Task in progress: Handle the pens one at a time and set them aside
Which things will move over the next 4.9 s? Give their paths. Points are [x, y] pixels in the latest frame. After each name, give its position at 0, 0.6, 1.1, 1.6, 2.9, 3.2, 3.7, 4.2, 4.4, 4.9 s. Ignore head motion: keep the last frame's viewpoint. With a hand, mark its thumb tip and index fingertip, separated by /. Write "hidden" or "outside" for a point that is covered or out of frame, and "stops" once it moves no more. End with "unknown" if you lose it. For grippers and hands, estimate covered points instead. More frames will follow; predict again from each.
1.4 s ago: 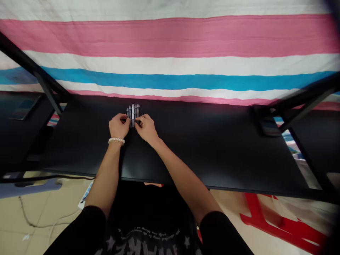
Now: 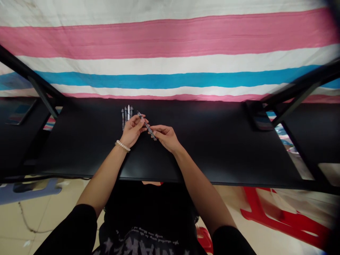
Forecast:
dark gel pen: [147, 126] [146, 121] [146, 121] [145, 119] [145, 121] [143, 122] [133, 131] [155, 125] [176, 129] [181, 129]
left hand: [146, 119]/[145, 117] [143, 117]/[140, 118] [144, 117]/[140, 117] [132, 111]/[131, 113] [141, 115]/[139, 114] [139, 113]/[138, 114] [121, 114]/[126, 120] [143, 118]/[144, 113] [140, 121]/[142, 117] [139, 119]/[139, 116]
right hand: [152, 132]/[149, 127] [153, 124]/[151, 123] [154, 124]/[153, 123] [154, 125]/[156, 123] [153, 124]/[151, 126] [151, 125]/[149, 132] [156, 123]/[153, 128] [156, 134]/[156, 131] [175, 136]/[177, 134] [156, 135]/[158, 130]

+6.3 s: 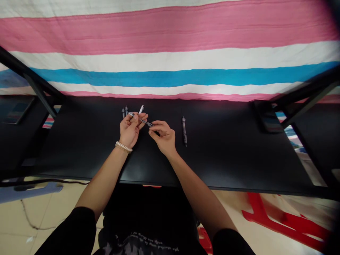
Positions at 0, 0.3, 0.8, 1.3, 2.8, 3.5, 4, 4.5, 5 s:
dark gel pen: [144, 121] [145, 122] [144, 122] [144, 122] [137, 126] [186, 130] [184, 131] stops
white gel pen: [141, 110] [141, 110] [141, 110] [141, 110] [141, 110] [142, 116] [149, 121] [144, 123] [143, 121]
left hand: [139, 114]/[138, 115] [139, 113]/[138, 114] [136, 113]/[136, 113] [138, 113]/[137, 113] [122, 108]/[138, 112] [143, 124]/[148, 121] [150, 122]/[142, 113] [144, 116]/[142, 111] [139, 114]/[136, 114]
right hand: [148, 129]/[150, 127] [149, 128]/[151, 123] [150, 128]/[151, 126] [151, 126]/[149, 127] [143, 137]/[144, 140] [171, 139]/[171, 135] [150, 126]/[151, 128] [146, 134]/[149, 134] [152, 126]/[150, 125]

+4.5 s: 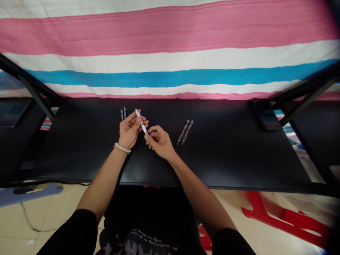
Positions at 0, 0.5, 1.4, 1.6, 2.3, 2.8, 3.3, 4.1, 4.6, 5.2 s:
white gel pen: [142, 124] [141, 122] [139, 123] [140, 123] [140, 122] [137, 121] [141, 122] [140, 123] [138, 124] [135, 128]
left hand: [143, 118]/[140, 112] [138, 116]/[135, 115] [134, 114]/[132, 114] [135, 114]/[132, 115] [135, 114]/[132, 115] [128, 113]/[127, 114] [135, 115]/[132, 115] [135, 114]/[133, 114] [132, 111]/[135, 114] [116, 109]/[133, 114]
right hand: [144, 135]/[148, 135] [150, 128]/[148, 127] [150, 132]/[145, 132] [147, 131]/[146, 126] [150, 128]/[149, 122] [149, 129]/[149, 128] [147, 130]/[152, 122] [150, 129]/[148, 134] [145, 134]/[145, 136] [142, 141]/[140, 136]

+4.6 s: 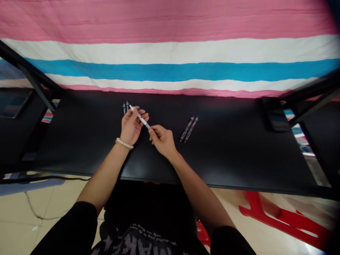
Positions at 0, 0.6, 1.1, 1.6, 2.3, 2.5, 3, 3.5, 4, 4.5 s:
white gel pen: [141, 119] [138, 124] [179, 124] stops
dark gel pen: [127, 106] [127, 106] [127, 106] [137, 113] [144, 116] [143, 116] [141, 117] [138, 118] [143, 119] [142, 119]
left hand: [135, 105]/[138, 109] [119, 103]/[136, 109] [134, 117]/[135, 112] [140, 111]/[139, 110] [144, 112]/[141, 109] [142, 111]/[139, 109] [140, 110]/[139, 109] [132, 107]/[124, 101] [139, 109]/[135, 103] [141, 109]/[135, 104]
right hand: [148, 130]/[148, 132] [144, 137]/[143, 132] [163, 132]/[162, 132] [145, 130]/[145, 126] [150, 124]/[147, 122] [150, 123]/[148, 120] [149, 125]/[148, 122] stops

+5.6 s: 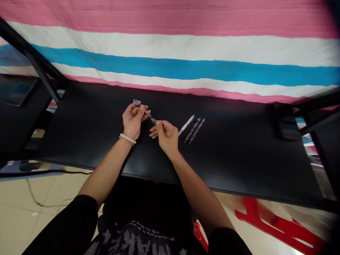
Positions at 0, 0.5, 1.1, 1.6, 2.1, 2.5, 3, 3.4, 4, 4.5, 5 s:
dark gel pen: [148, 114] [148, 115] [147, 115] [148, 115] [148, 114] [147, 114] [137, 124] [139, 124] [173, 120] [184, 123] [184, 123]
dark gel pen: [134, 101] [134, 101] [134, 101] [134, 101] [134, 101] [134, 101] [134, 101] [134, 101] [134, 101] [148, 112] [149, 114]
left hand: [145, 104]/[140, 102] [146, 104]/[138, 95] [143, 103]/[136, 99] [145, 104]/[138, 100] [146, 105]/[141, 102] [147, 105]/[143, 102] [127, 101]/[134, 108] [126, 97]/[138, 106] [139, 109]/[132, 99] [152, 110]/[148, 103] [150, 108]/[147, 104]
right hand: [156, 120]/[153, 123] [156, 120]/[154, 121] [153, 123]/[153, 123] [154, 124]/[153, 120] [154, 124]/[152, 119] [153, 124]/[153, 123] [151, 127]/[150, 129] [144, 135]/[142, 126] [164, 128]/[162, 129] [149, 120]/[149, 119] [154, 123]/[152, 120]

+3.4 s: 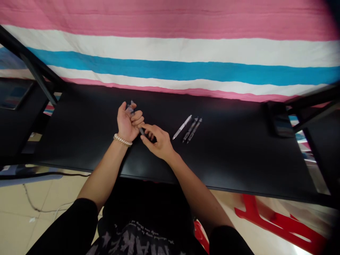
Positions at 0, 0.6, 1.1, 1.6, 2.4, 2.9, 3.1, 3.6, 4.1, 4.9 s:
dark gel pen: [138, 125] [171, 121] [182, 123] stops
dark gel pen: [132, 103] [132, 103] [146, 113] [148, 115] [147, 114] [147, 114] [147, 114] [143, 113] [148, 115] [147, 115]
left hand: [124, 99]/[136, 108] [137, 111]/[130, 100] [150, 111]/[146, 104] [149, 110]/[145, 105] [141, 104]/[141, 107] [141, 104]/[141, 108] [142, 104]/[141, 108] [133, 101]/[133, 107] [141, 104]/[141, 108] [145, 106]/[142, 102]
right hand: [143, 136]/[140, 127] [163, 129]/[161, 130] [148, 122]/[147, 120] [152, 124]/[150, 121] [155, 121]/[154, 117] [157, 119]/[157, 116] [152, 122]/[155, 118] [155, 121]/[154, 119] [155, 122]/[154, 120] [156, 117]/[155, 125]

